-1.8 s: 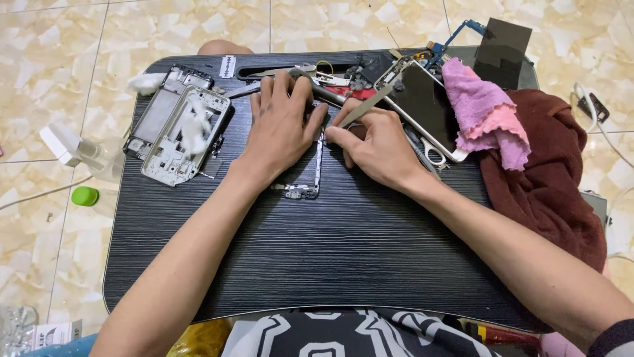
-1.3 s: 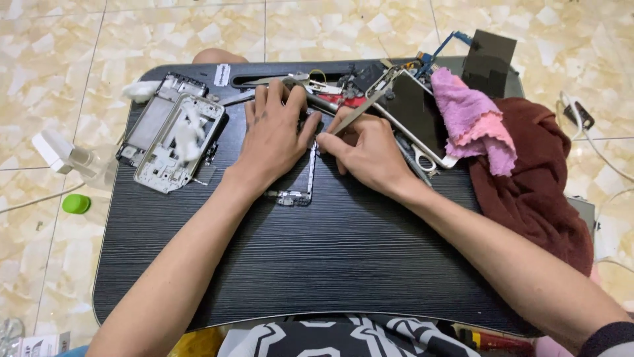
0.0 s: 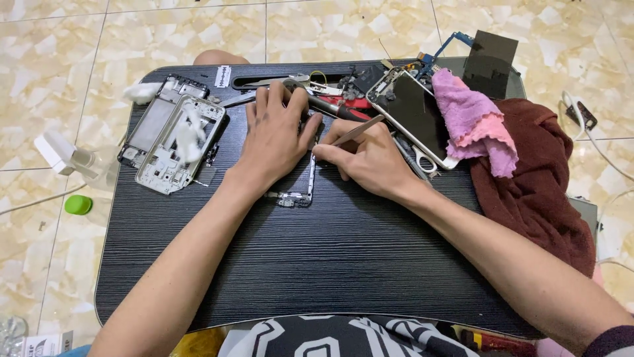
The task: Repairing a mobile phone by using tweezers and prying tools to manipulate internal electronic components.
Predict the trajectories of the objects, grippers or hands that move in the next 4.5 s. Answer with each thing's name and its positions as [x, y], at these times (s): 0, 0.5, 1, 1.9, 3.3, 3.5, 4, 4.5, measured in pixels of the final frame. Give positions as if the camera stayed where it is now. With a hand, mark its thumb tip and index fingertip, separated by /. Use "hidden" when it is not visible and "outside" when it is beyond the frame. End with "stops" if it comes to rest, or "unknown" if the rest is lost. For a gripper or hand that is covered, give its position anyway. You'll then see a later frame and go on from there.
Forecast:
metal tweezers: [354, 133] [353, 136] [354, 136] [364, 136] [386, 122] [386, 124] [392, 118] [369, 125]
L-shaped phone circuit board: [312, 166] [312, 164] [314, 164] [319, 156] stops
left hand: [320, 115]/[301, 116] [322, 116]/[301, 114] [320, 117]/[302, 113] [306, 112]/[289, 109] [338, 139]/[336, 119] [336, 139]/[333, 135] [326, 119]/[318, 123] [314, 124]/[308, 118]
right hand: [315, 151]/[319, 157] [315, 153]/[317, 156] [320, 155]/[320, 150] [327, 151]/[324, 144] [347, 127]/[346, 127] [347, 129]/[345, 129] [361, 118]/[353, 119] [335, 137]/[332, 122]

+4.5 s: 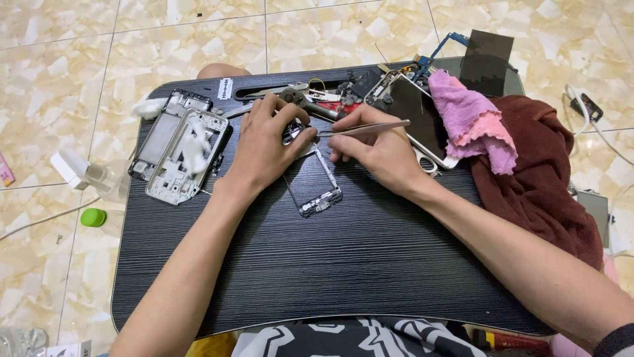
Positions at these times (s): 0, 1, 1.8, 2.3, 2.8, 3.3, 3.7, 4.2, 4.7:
metal tweezers: [367, 129] [350, 137] [341, 150] stops
L-shaped phone circuit board: [318, 157] [303, 145] stops
left hand: [313, 130]/[306, 124] [304, 120]/[289, 117] stops
right hand: [333, 142]/[330, 127] [319, 143]/[319, 136] [313, 152]/[314, 150] [313, 150]/[315, 150] [316, 150]/[318, 148] stops

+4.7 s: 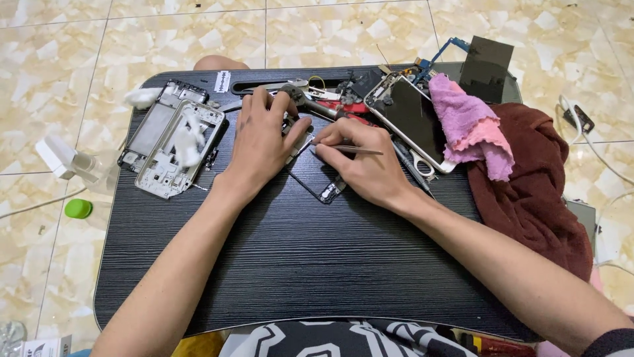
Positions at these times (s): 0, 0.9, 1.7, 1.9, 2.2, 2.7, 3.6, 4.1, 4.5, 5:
metal tweezers: [349, 149] [344, 152] [349, 153] [344, 156] [348, 152] [350, 152] [349, 152] [348, 155] [340, 161] [343, 162]

